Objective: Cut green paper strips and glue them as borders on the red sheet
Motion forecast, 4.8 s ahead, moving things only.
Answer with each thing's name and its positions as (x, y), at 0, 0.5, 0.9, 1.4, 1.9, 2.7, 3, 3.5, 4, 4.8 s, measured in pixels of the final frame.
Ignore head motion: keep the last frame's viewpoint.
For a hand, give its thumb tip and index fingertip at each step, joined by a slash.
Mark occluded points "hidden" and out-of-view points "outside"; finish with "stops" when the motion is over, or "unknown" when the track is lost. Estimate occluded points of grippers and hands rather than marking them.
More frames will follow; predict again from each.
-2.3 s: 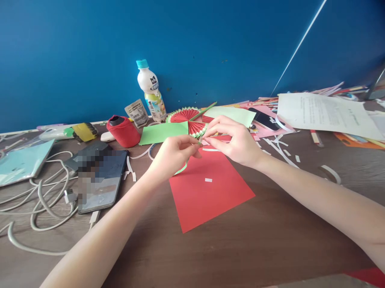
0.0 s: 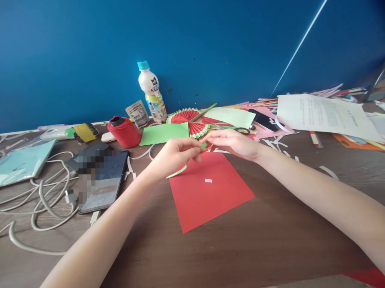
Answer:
bright green paper strip: (183, 168) (193, 143) (199, 139) (198, 146) (196, 159) (200, 159) (202, 159) (202, 160) (223, 106) (210, 153)
left hand: (200, 150)/(204, 154) (196, 147)/(194, 155) (181, 155)/(181, 158) (190, 152)/(191, 151) (194, 150)/(194, 148) (194, 150)/(199, 153) (196, 150)/(198, 154) (192, 148)/(196, 152) (165, 162)/(159, 170) (206, 185)/(212, 160)
right hand: (207, 140)/(199, 145) (214, 133)/(215, 133) (222, 123)/(223, 124) (206, 142)/(196, 132) (202, 152)/(199, 152) (203, 153)/(200, 156) (204, 154)/(201, 157) (206, 152)/(201, 155) (226, 111)/(222, 115) (212, 152)/(213, 156)

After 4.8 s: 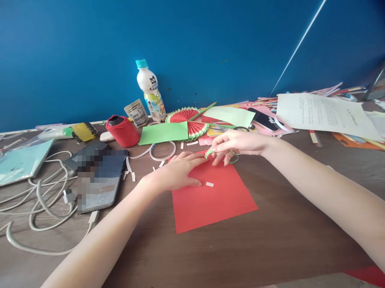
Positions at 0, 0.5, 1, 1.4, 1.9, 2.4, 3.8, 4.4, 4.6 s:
red square paper sheet: (209, 189) (208, 187) (207, 189) (207, 189) (207, 189) (207, 189) (213, 198) stops
bright green paper strip: (209, 153) (232, 133) (233, 99) (233, 102) (226, 102) (221, 141) (202, 168) (198, 158) (198, 159)
left hand: (204, 185)/(211, 159) (207, 186)/(210, 162) (198, 174)/(207, 168) (207, 193)/(204, 190) (161, 144)/(166, 146) (202, 150)/(209, 149) (179, 172)/(181, 173) (175, 163)/(176, 164) (175, 164)/(176, 166)
right hand: (211, 151)/(212, 155) (225, 114)/(227, 119) (235, 99)/(236, 106) (234, 101)/(234, 106) (230, 109)/(227, 107) (226, 121)/(231, 128) (225, 162)/(219, 161) (218, 155)/(215, 156) (214, 156)/(214, 156)

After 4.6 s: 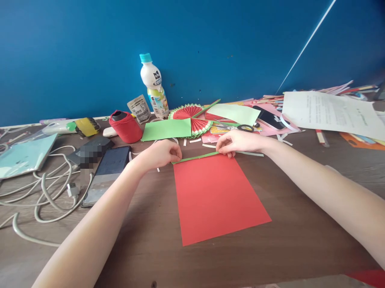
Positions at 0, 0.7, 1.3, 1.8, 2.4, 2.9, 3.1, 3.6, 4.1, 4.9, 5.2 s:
right hand: (218, 154)/(218, 154) (221, 152)/(224, 155) stops

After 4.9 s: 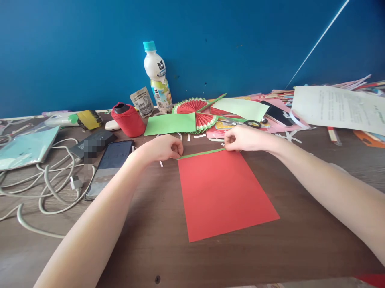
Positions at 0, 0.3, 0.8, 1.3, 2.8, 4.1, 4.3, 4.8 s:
left hand: (178, 157)/(180, 157) (180, 154)/(179, 158) (179, 158)/(183, 156) (211, 160)/(209, 143) (211, 160)/(203, 140) unknown
right hand: (229, 149)/(231, 150) (228, 148)/(231, 149) (221, 148)/(231, 149) (220, 148)/(232, 148) (221, 141)/(230, 145) (224, 146)/(231, 146) stops

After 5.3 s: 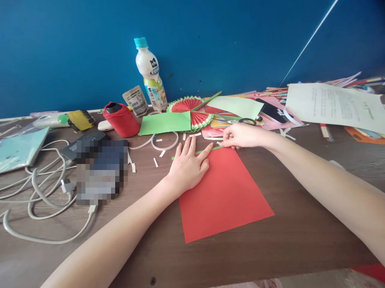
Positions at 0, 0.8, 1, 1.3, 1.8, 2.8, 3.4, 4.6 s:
red square paper sheet: (218, 190) (218, 190) (218, 190) (218, 190) (217, 191) (221, 186) (217, 179) (217, 179)
bright green paper strip: (202, 151) (202, 151) (202, 151) (201, 151) (207, 150) (208, 147) (213, 143) (213, 143)
pale green paper strip: hidden hidden (229, 140) (229, 140) (229, 140) (238, 133) (222, 124) (212, 146)
right hand: (219, 145)/(230, 146) (224, 144)/(236, 145) (227, 146)/(239, 144) (226, 143)/(242, 143) (227, 147)/(244, 142) (234, 135)/(237, 135) (225, 129)/(219, 128) (218, 151)/(214, 154)

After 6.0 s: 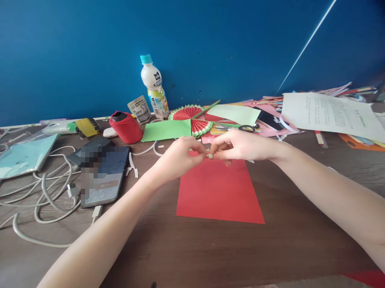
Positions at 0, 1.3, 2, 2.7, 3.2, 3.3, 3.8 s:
left hand: (204, 155)/(207, 159) (194, 155)/(194, 162) (205, 156)/(207, 161) (206, 157)/(208, 163) (202, 156)/(205, 162) stops
right hand: (217, 157)/(212, 162) (218, 156)/(213, 158) (210, 154)/(208, 156) (209, 156)/(206, 159) (212, 152)/(208, 156) (212, 151)/(207, 155) (209, 156)/(210, 155)

